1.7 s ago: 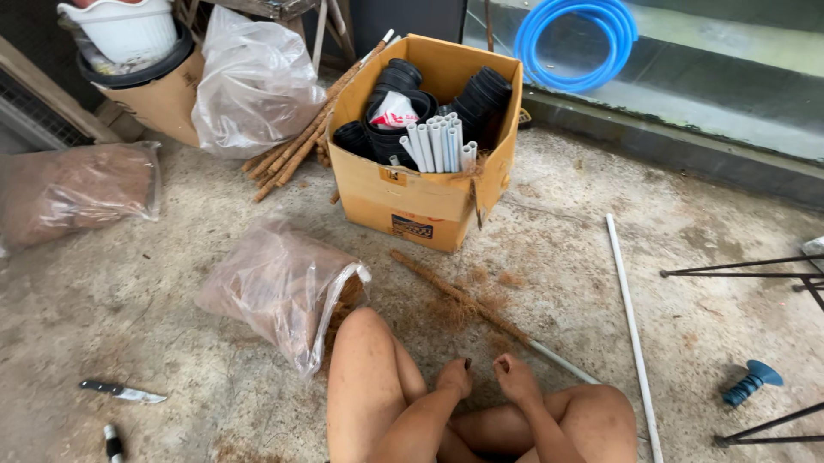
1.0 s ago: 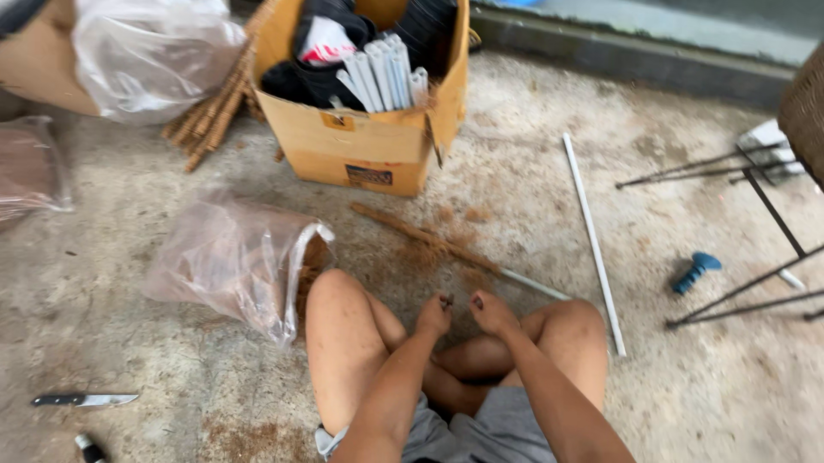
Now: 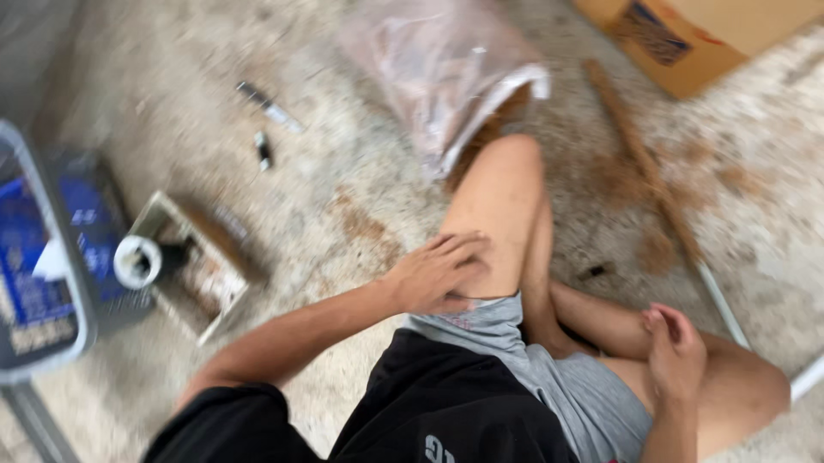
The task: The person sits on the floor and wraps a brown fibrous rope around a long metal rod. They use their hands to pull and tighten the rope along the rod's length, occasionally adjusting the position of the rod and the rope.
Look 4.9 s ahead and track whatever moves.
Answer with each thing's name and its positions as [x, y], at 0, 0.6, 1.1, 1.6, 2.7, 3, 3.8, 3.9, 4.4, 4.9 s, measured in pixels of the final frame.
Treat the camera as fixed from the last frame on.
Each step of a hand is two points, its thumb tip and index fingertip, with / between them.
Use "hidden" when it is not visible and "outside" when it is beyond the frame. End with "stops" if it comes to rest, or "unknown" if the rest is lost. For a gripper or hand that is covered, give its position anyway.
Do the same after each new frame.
clump of brown coconut fiber: [615, 180] [615, 180] [615, 180] [615, 180] [615, 180] [615, 180] [615, 180] [615, 180] [615, 180] [604, 199]
left hand: [467, 309]/[479, 272] [486, 177]/[491, 160] [413, 202]/[410, 198] [618, 230]/[610, 183] [675, 385]/[676, 376] [700, 346]/[694, 336] outside outside [587, 216]/[598, 225] [607, 200]/[617, 210]
right hand: [653, 314]/[650, 306] [619, 286]/[615, 285] [629, 274]/[623, 270] [638, 218]/[630, 182] [800, 411]/[798, 407] [784, 393]/[767, 396] outside outside [711, 257]/[722, 251] [601, 234]/[629, 196]

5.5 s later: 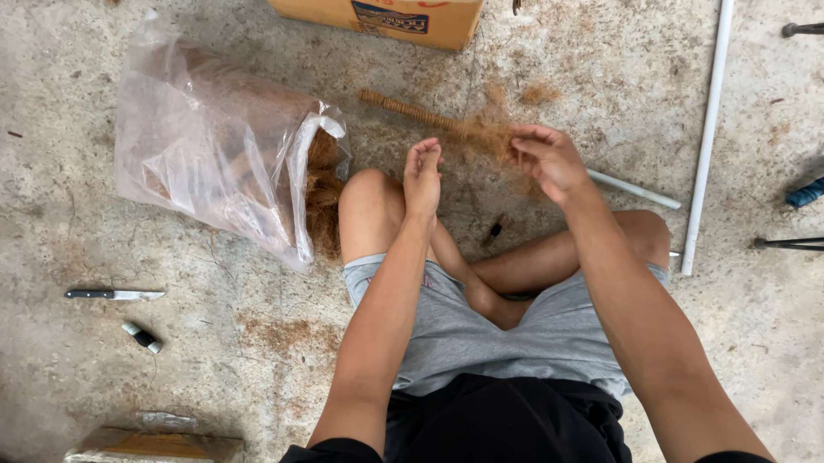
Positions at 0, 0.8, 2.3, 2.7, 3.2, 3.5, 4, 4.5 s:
clump of brown coconut fiber: [492, 139] [549, 225] [640, 251] [622, 263] [666, 308] [638, 259] [642, 294] [635, 282]
left hand: [437, 150]/[439, 144] [508, 157]/[507, 125] [201, 91]/[201, 93] [436, 190]/[430, 158] [551, 169]/[551, 161] [393, 71]/[395, 66] [595, 247]/[593, 235] [584, 279]/[572, 254]
right hand: [517, 142]/[513, 134] [575, 188]/[565, 173] [645, 199]/[642, 192] [638, 203]/[632, 192] [630, 209]/[625, 204] [639, 212]/[635, 209] [610, 199]/[582, 188] [593, 219]/[587, 182]

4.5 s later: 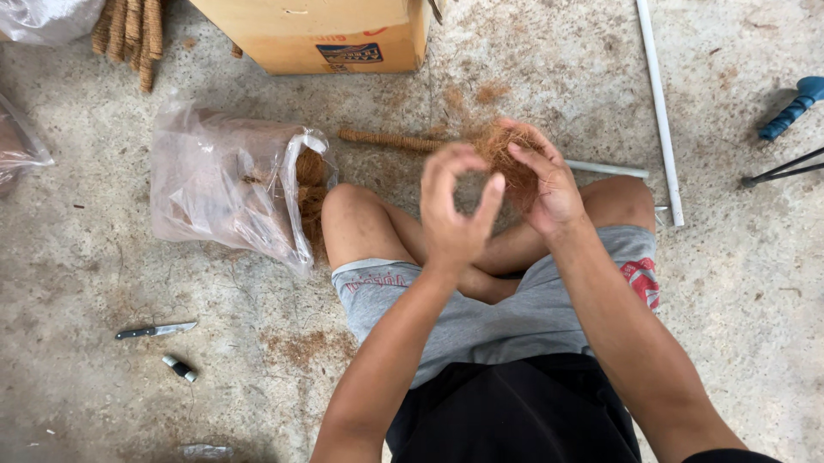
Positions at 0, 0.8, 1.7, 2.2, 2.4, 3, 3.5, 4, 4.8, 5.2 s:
clump of brown coconut fiber: [510, 157] [495, 181] [600, 175] [537, 179] [495, 197] [505, 191] [521, 188] [503, 192] [514, 193] [497, 209]
left hand: [500, 186]/[484, 166] [529, 174]/[520, 146] [239, 183]/[229, 177] [402, 207]/[374, 172] [493, 201]/[486, 166] [506, 210]/[500, 166] [511, 237]/[511, 213] [514, 198]/[505, 144] [547, 241]/[501, 165] [504, 190]/[475, 136]
right hand: [512, 148]/[504, 123] [491, 190]/[478, 174] [603, 170]/[595, 156] [536, 176]/[533, 168] [502, 193]/[488, 177] [518, 175]/[486, 157] [546, 162]/[523, 142] [520, 173]/[483, 164] [514, 168]/[493, 143] [506, 180]/[472, 175]

